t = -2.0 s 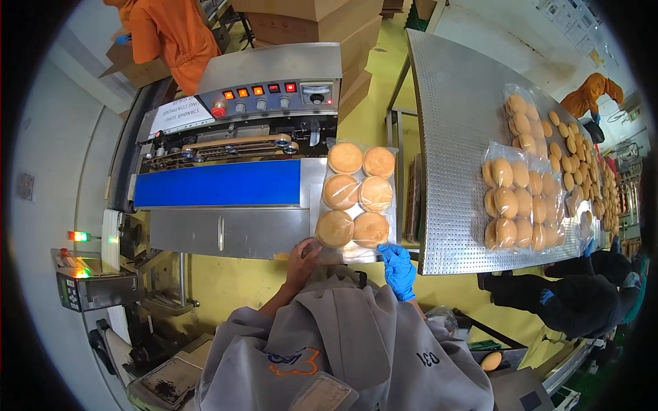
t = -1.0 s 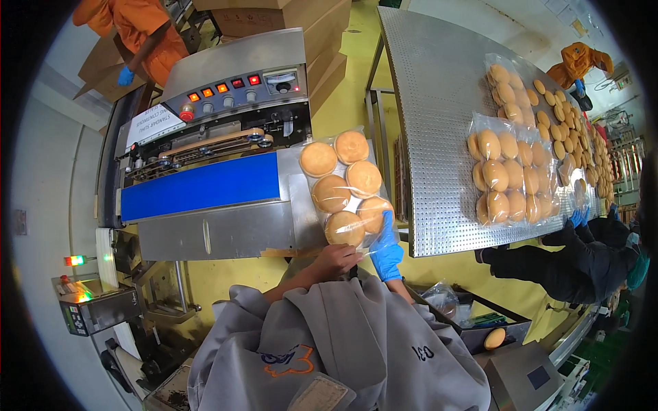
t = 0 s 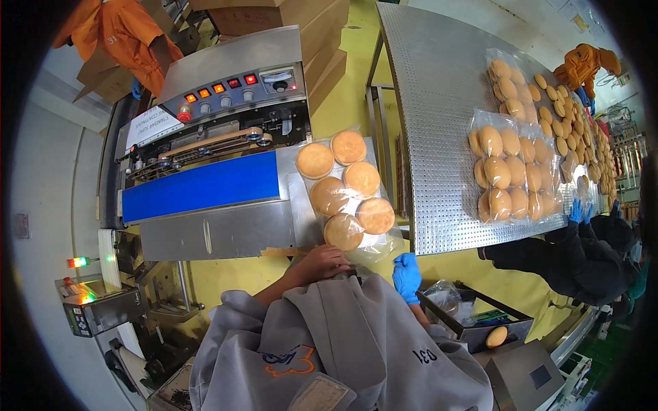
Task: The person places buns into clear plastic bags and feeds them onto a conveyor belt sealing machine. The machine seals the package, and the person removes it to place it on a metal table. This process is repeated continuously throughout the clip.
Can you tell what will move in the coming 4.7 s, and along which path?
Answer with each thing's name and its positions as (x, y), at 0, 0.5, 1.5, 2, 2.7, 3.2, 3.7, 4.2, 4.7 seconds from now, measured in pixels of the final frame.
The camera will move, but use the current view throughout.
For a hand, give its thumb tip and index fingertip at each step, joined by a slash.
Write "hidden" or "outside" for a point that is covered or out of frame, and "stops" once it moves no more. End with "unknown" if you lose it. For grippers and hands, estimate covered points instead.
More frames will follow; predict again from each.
clear plastic bag of six buns: (347, 191) (344, 187) (342, 188) (342, 188) (344, 189) (336, 182) (323, 205) (328, 198) (315, 197)
left hand: (342, 269)/(345, 265) (333, 248)/(336, 245) (345, 260)/(346, 258) (347, 259)/(346, 256) (334, 260)/(341, 250) (271, 201)/(272, 198) (286, 151)/(290, 152) (288, 146)/(291, 146) (272, 149)/(275, 150)
right hand: (399, 266)/(399, 259) (393, 247)/(390, 233) (368, 238)/(366, 223) (364, 228)/(363, 218) (392, 258)/(394, 251) (418, 199)/(418, 190) (347, 138)/(345, 143) (357, 133)/(353, 133) (346, 132)/(343, 134)

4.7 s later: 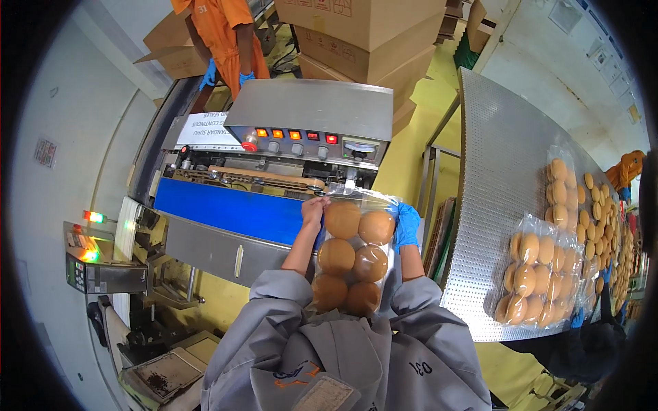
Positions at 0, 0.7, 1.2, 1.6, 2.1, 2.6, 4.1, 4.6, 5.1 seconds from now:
clear plastic bag of six buns: (354, 258) (316, 245) (270, 237) (246, 233) (220, 225) (207, 221) (147, 316) (117, 315) hidden
left hand: (327, 198)/(329, 199) (275, 200)/(277, 200) (250, 240)/(254, 233) (222, 238)/(231, 235) (199, 231)/(207, 229) (188, 227)/(194, 224) (144, 316)/(149, 311) (127, 303)/(135, 299) (209, 246)/(221, 248)
right hand: (401, 204)/(398, 205) (362, 201)/(360, 204) (283, 255)/(287, 251) (262, 252)/(265, 252) (229, 243)/(233, 243) (218, 237)/(225, 242) (141, 256)/(141, 258) (143, 261)/(145, 262) (224, 232)/(225, 232)

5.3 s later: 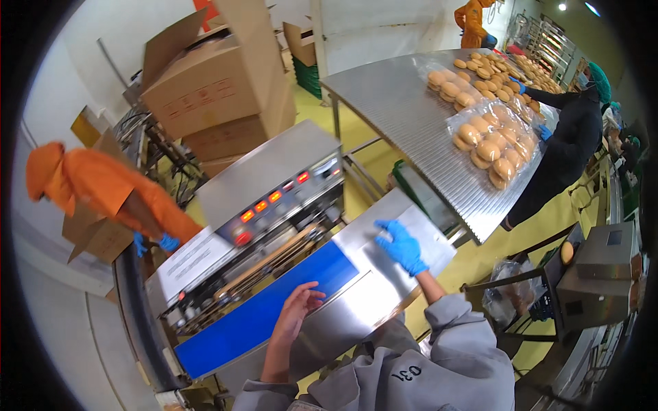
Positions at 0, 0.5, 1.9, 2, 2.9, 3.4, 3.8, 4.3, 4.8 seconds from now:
clear plastic bag of six buns: (487, 150) (494, 141) (396, 234) (396, 234) (403, 251) (402, 245) (397, 251) (391, 251) (388, 249)
left hand: (305, 291)/(316, 284) (444, 177)/(447, 183) (403, 303)/(402, 297) (402, 301)/(400, 294) (354, 243)/(334, 244) (400, 275)/(374, 273) (337, 232)/(328, 238) (326, 237)/(326, 238) (325, 240)/(326, 240)
right hand: (380, 240)/(380, 223) (480, 159)/(487, 139) (447, 269)/(443, 260) (445, 266)/(443, 259) (394, 198)/(390, 192) (416, 251)/(414, 225) (383, 199)/(382, 198) (367, 197)/(363, 199) (373, 194)/(373, 195)

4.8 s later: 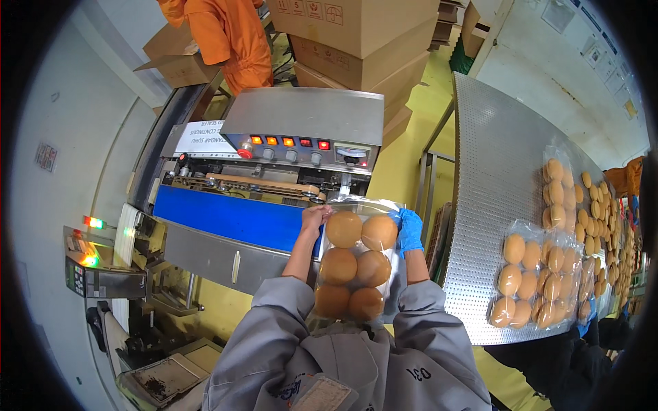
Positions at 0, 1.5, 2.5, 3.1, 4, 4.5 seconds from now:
clear plastic bag of six buns: (356, 265) (254, 240) (206, 228) (185, 233) (117, 316) hidden
left hand: (328, 207)/(330, 207) (234, 249)/(237, 245) (190, 237)/(194, 233) (169, 246)/(174, 243) (120, 316)/(121, 314) (217, 278)/(221, 278)
right hand: (401, 210)/(400, 212) (270, 259)/(270, 256) (218, 243)/(221, 243) (197, 247)/(200, 245) (171, 272)/(174, 272) (329, 244)/(324, 248)

